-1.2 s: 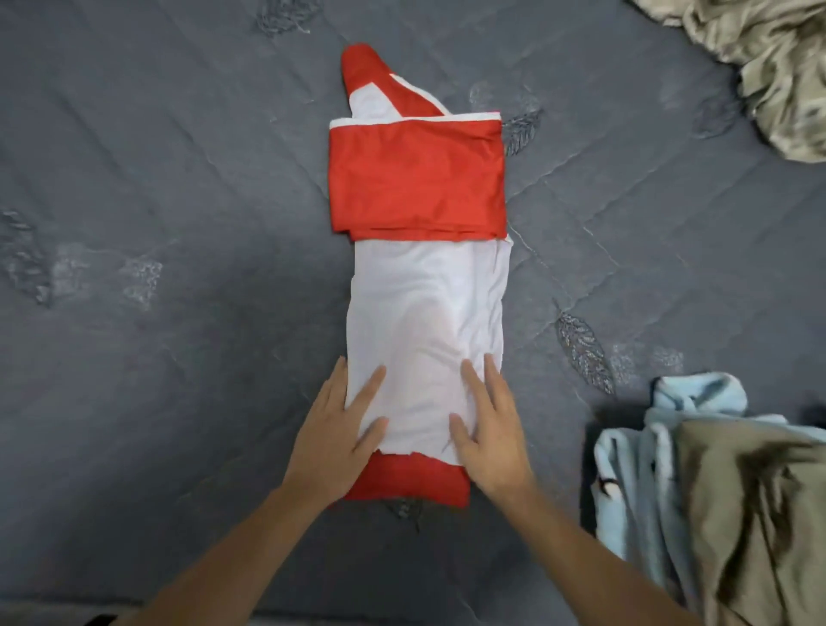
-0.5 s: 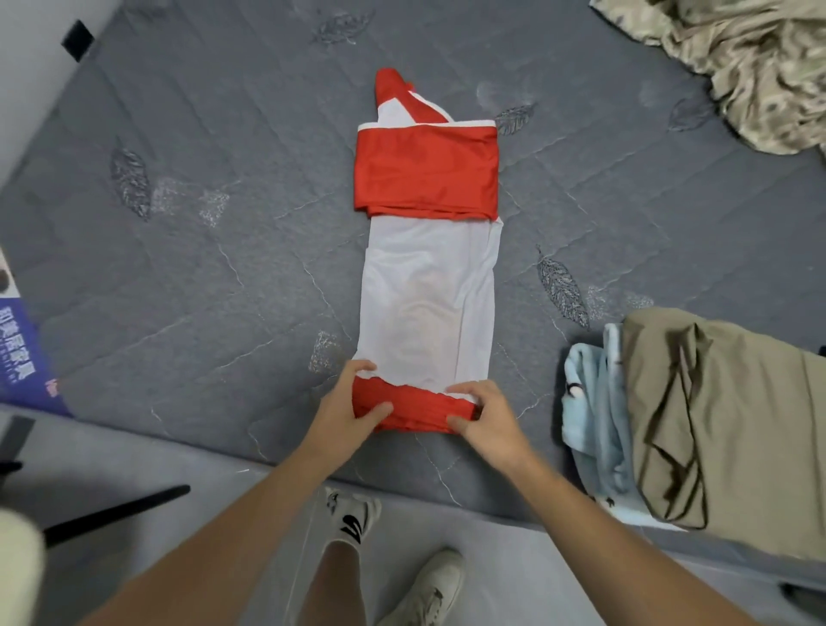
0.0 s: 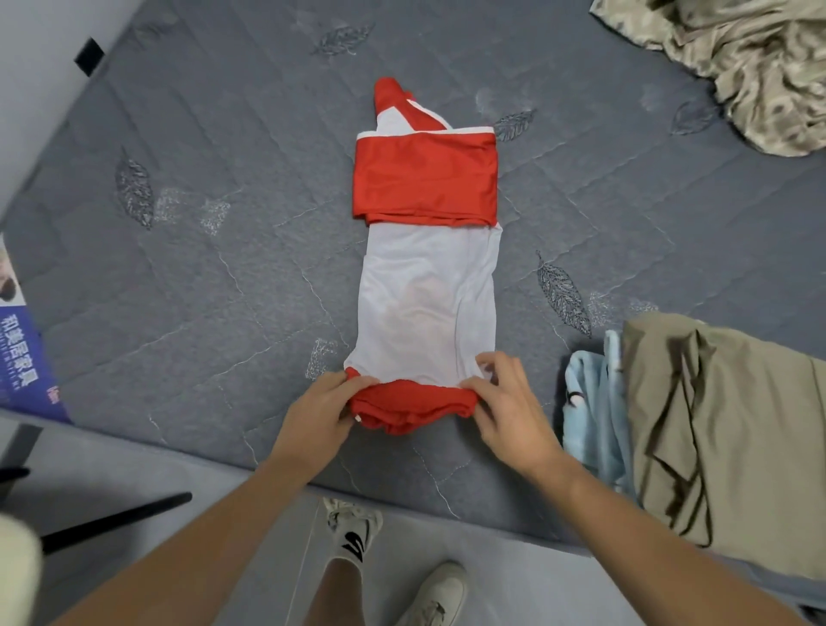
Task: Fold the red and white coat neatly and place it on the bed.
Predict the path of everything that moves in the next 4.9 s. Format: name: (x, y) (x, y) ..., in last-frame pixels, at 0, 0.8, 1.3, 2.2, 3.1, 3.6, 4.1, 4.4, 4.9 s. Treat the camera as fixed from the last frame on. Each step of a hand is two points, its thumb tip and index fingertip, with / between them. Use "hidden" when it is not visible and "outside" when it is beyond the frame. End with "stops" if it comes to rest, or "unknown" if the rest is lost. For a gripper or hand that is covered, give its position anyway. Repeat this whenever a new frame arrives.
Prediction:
red and white coat: (426, 268) (426, 221) (422, 225) (419, 182) (418, 181) (425, 210) (550, 236) outside outside
left hand: (348, 415)/(375, 381) (406, 335)/(409, 266) (373, 310)/(391, 292) (406, 174)/(403, 147) (399, 172)/(364, 144) (404, 175)/(392, 167) (557, 170)/(525, 143) outside outside
right hand: (473, 406)/(463, 393) (424, 336)/(426, 267) (471, 308)/(457, 309) (426, 181)/(434, 152) (447, 171)/(478, 155) (463, 207)/(467, 191) (664, 247)/(660, 203) outside outside

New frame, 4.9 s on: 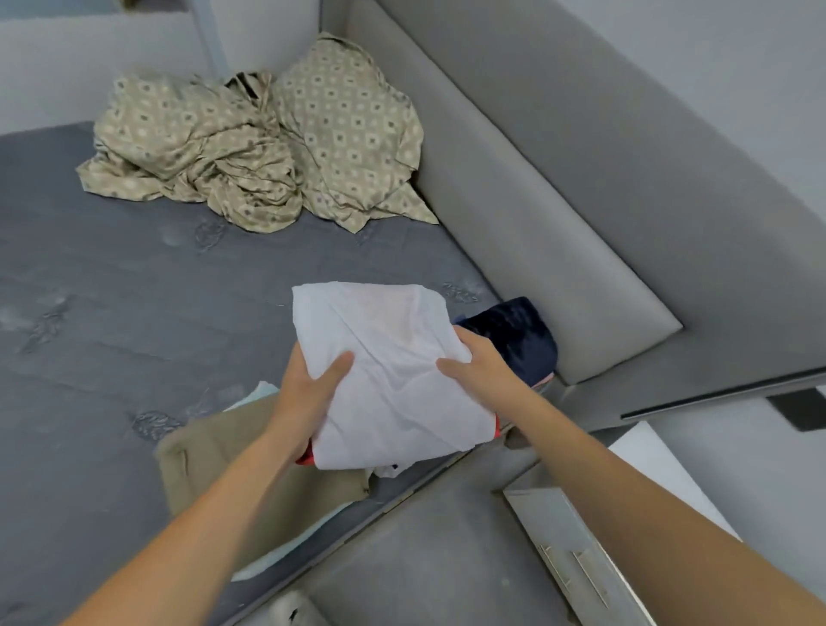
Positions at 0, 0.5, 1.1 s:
red and white coat: (387, 374) (516, 330) (510, 327)
left hand: (350, 346)/(328, 326) (497, 334)/(476, 311) (513, 356)/(499, 321)
right hand: (439, 361)/(432, 332) (557, 316)/(550, 308) (527, 343)/(516, 320)

